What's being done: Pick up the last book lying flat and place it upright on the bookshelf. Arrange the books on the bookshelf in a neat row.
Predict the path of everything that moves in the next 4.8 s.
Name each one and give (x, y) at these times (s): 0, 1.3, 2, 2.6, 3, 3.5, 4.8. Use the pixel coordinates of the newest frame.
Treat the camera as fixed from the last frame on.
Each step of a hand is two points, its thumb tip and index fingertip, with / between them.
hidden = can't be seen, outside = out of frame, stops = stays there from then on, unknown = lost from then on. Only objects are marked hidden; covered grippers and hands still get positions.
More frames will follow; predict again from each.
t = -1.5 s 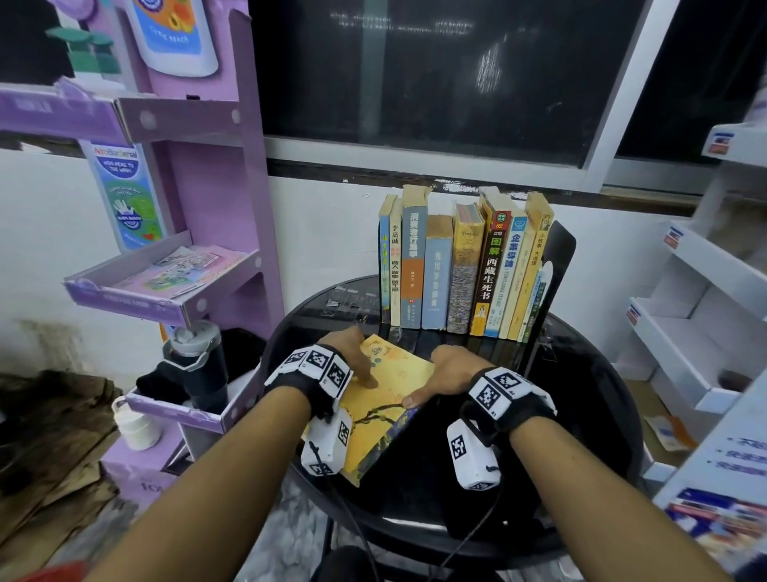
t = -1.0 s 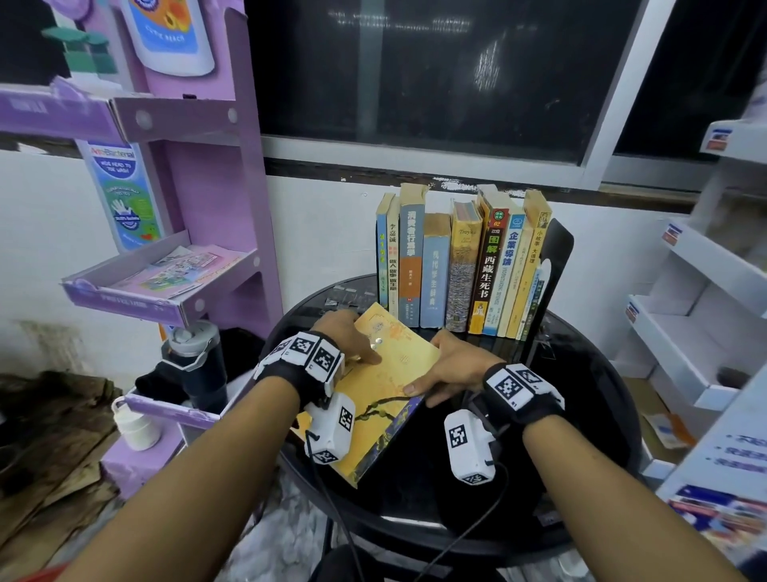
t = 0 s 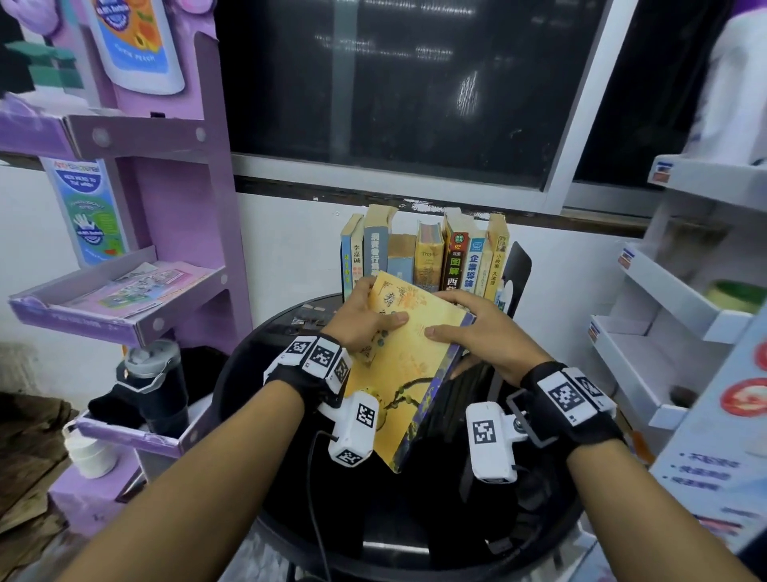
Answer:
yellow book with dark blue spine: (405, 364) (592, 258) (562, 234) (521, 267) (515, 285) (511, 293) (514, 292)
left hand: (406, 316)/(384, 285) (515, 251)/(512, 213) (495, 265)/(504, 224) (500, 270)/(508, 226) stops
right hand: (425, 331)/(427, 300) (618, 231)/(628, 193) (592, 207)/(612, 171) (537, 242)/(541, 218) (523, 254)/(524, 235) (517, 256)/(515, 247) (507, 287)/(513, 236)

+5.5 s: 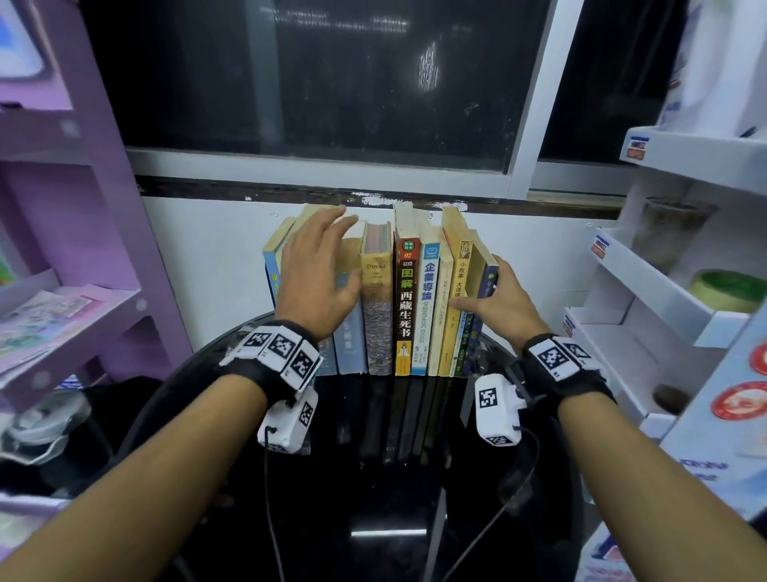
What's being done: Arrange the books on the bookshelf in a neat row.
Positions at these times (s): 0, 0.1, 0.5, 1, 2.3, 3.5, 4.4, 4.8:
left hand: (359, 267)/(350, 216) (344, 264)/(327, 212) (296, 279)/(262, 244) (295, 280)/(289, 260) (314, 280)/(301, 265) (283, 255)/(269, 218) (304, 235)/(308, 205) (302, 233)/(313, 212)
right hand: (451, 299)/(479, 262) (447, 297)/(478, 263) (444, 294)/(474, 265) (442, 298)/(466, 267) (453, 297)/(469, 270) (428, 287)/(426, 245) (306, 360)/(279, 321) (307, 354)/(278, 317)

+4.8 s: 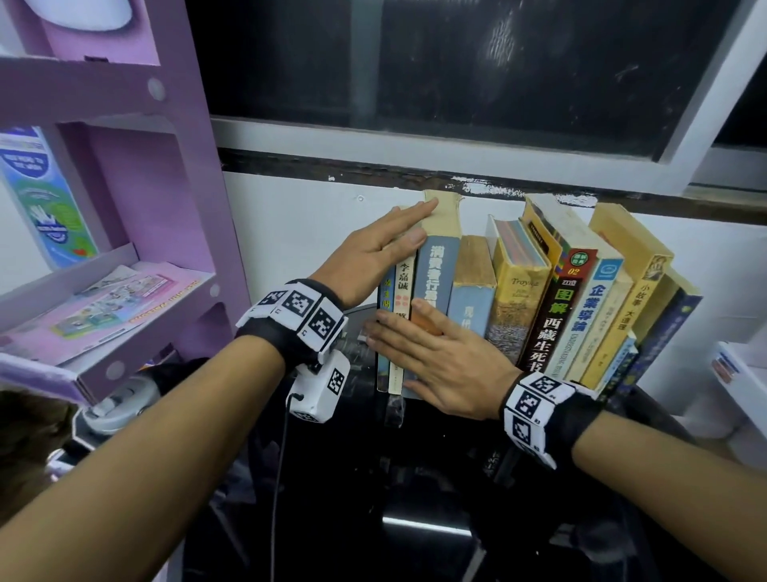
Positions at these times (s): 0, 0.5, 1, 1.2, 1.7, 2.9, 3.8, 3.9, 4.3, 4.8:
left hand: (420, 229)/(432, 202) (418, 229)/(430, 203) (424, 228)/(436, 203) (465, 231)/(470, 191) (499, 271)/(497, 226) (589, 268)/(589, 222) (618, 258)/(607, 217) (641, 254)/(640, 206) (666, 270)/(673, 233) (658, 274)/(668, 233)
right hand: (403, 378)/(373, 329) (404, 377)/(373, 331) (414, 390)/(380, 339) (449, 389)/(417, 337) (460, 382)/(435, 330) (511, 391)/(487, 338) (541, 413)/(512, 357) (549, 416)/(519, 361) stops

